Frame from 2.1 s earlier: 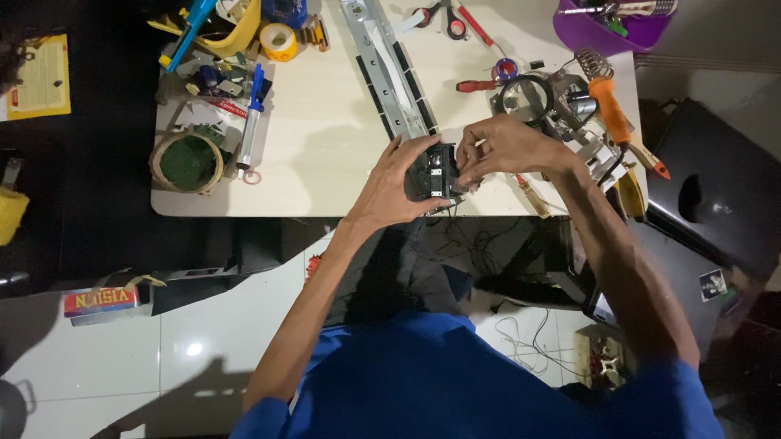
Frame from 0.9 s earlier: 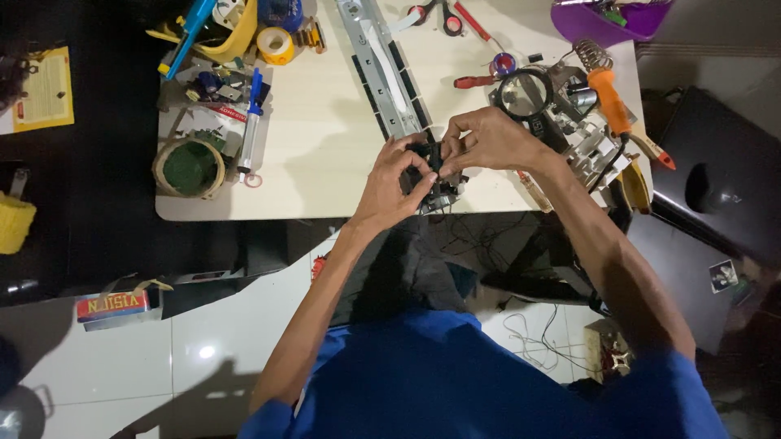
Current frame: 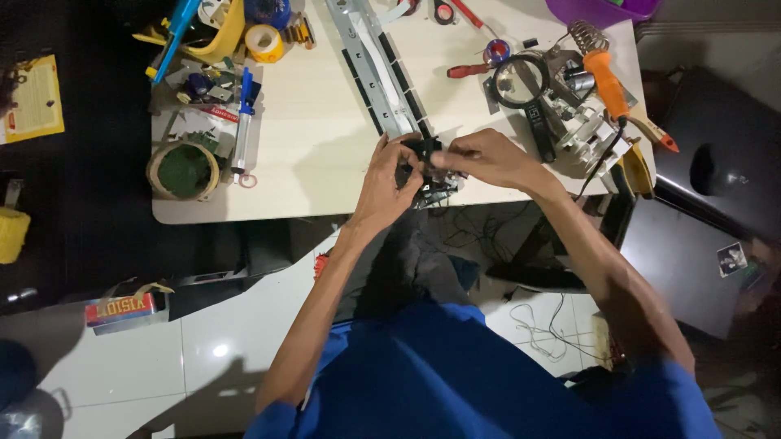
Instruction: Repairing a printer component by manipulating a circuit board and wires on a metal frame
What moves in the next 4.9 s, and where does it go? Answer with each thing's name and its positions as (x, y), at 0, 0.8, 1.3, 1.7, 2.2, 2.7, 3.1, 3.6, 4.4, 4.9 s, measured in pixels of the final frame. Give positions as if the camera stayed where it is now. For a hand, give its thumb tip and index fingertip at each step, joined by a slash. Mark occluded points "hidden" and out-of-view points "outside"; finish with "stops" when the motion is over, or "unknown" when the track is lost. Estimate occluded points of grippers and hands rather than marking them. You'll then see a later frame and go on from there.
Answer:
black plastic printer carriage with green circuit board: (427, 165) (429, 161) (426, 160) (430, 159) (431, 158) (430, 158) (434, 157) (437, 158) stops
right hand: (440, 166)/(450, 170) (445, 168)/(450, 174) (437, 168)/(454, 172) (444, 171)/(450, 170) (448, 180)/(455, 170) (451, 180)/(457, 174) (447, 168)/(447, 169) (446, 175)/(457, 172) (458, 171)/(463, 172) (454, 165)/(467, 170)

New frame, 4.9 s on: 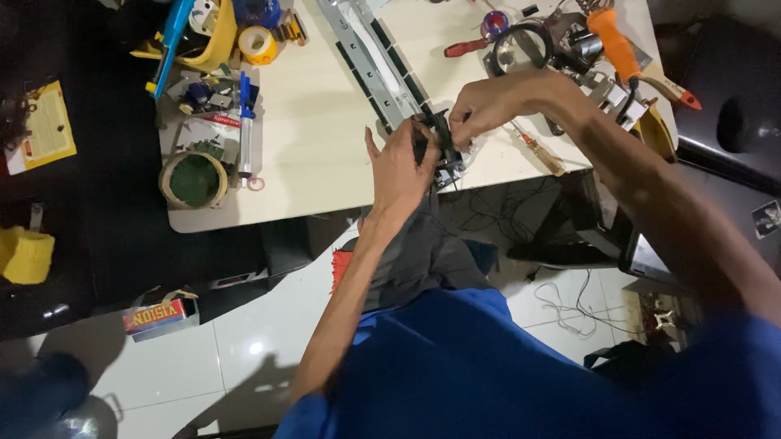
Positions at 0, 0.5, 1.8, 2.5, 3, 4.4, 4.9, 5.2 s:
black plastic printer carriage with green circuit board: (442, 140) (437, 140) (437, 146) (428, 142) (426, 140) (421, 141) stops
left hand: (432, 139)/(429, 141) (425, 140)/(422, 129) (427, 138)/(422, 147) (410, 131)/(412, 142) (405, 128)/(410, 140) (398, 124)/(404, 136) (391, 122)/(396, 134) (391, 121)/(398, 135)
right hand: (456, 149)/(470, 153) (453, 156)/(462, 154) (456, 153)/(447, 134) (452, 144)/(440, 134) (443, 146)/(439, 129) (440, 154)/(433, 135) (432, 151)/(428, 143) (434, 150)/(428, 143)

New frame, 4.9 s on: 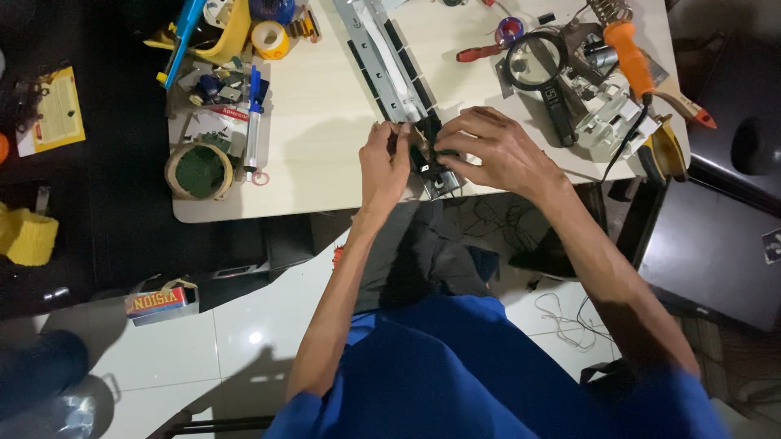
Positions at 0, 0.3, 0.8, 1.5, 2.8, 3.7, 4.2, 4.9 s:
left hand: (400, 126)/(404, 138) (400, 125)/(407, 140) (421, 136)/(417, 147) (415, 136)/(412, 141) (411, 139)/(405, 141) (409, 149)/(403, 156) (407, 148)/(406, 156) (403, 150)/(402, 152)
right hand: (439, 158)/(436, 150) (441, 157)/(435, 150) (444, 156)/(438, 147) (445, 179)/(446, 130) (445, 177)/(437, 138) (440, 178)/(435, 137) (440, 180)/(433, 137) (436, 163)/(432, 141)

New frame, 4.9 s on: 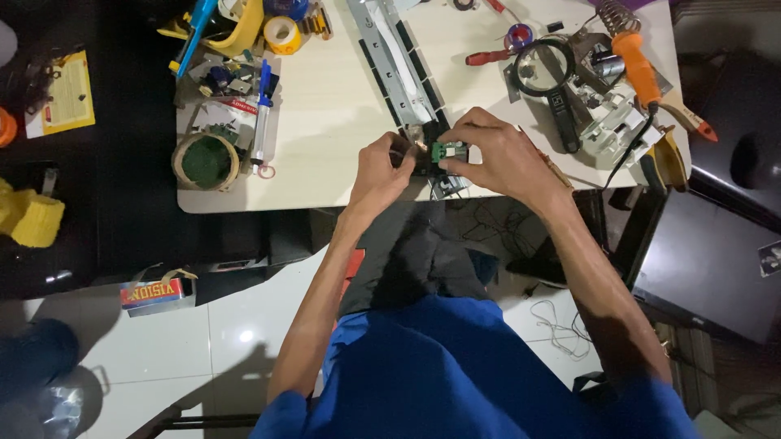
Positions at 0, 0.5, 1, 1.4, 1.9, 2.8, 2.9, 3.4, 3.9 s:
left hand: (411, 149)/(409, 151) (409, 145)/(407, 138) (412, 150)/(412, 133) (418, 147)/(420, 133) (434, 149)/(431, 142) (438, 147)/(432, 141) (438, 147)/(431, 140) (439, 146)/(434, 137) (446, 152)/(434, 127)
right hand: (445, 163)/(442, 140) (453, 180)/(450, 145) (456, 179)/(452, 145) (459, 175)/(454, 145) (462, 173)/(457, 139) (461, 170)/(461, 144) (462, 169)/(462, 143) (460, 173)/(462, 145) (466, 166)/(474, 149)

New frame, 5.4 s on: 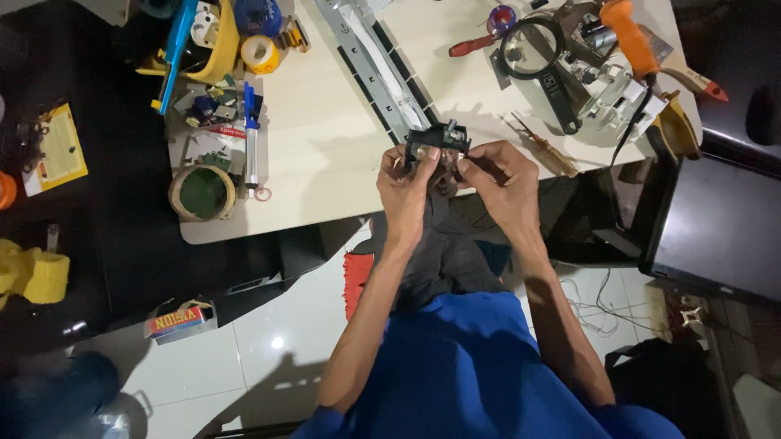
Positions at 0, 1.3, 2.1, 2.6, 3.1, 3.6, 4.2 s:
left hand: (431, 153)/(416, 154) (446, 158)/(415, 145) (441, 151)/(409, 137) (441, 153)/(410, 141) stops
right hand: (460, 160)/(467, 155) (457, 164)/(468, 156) (457, 158)/(471, 144) (459, 158)/(470, 148) (462, 159)/(472, 147) (464, 157)/(475, 144) (448, 145)/(471, 122)

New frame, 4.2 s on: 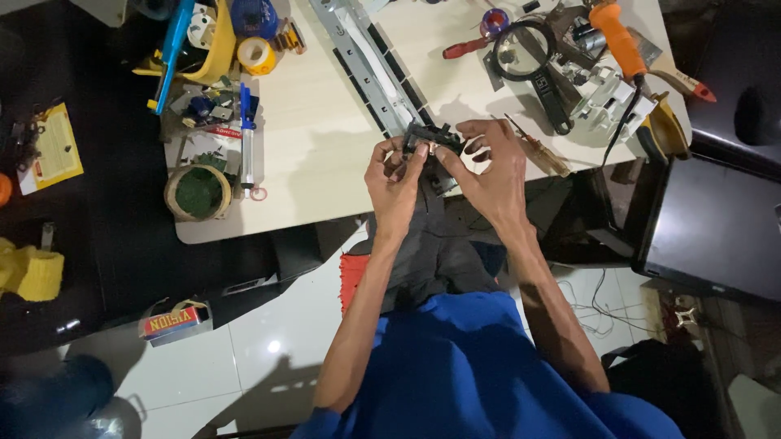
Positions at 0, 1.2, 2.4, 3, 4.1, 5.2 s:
left hand: (421, 148)/(410, 144) (426, 151)/(412, 144) (417, 143)/(404, 144) (417, 144)/(401, 143) (431, 153)/(396, 131) (433, 151)/(396, 129)
right hand: (442, 144)/(464, 122) (442, 141)/(452, 129) (467, 136)/(468, 127) (446, 148)/(457, 137) stops

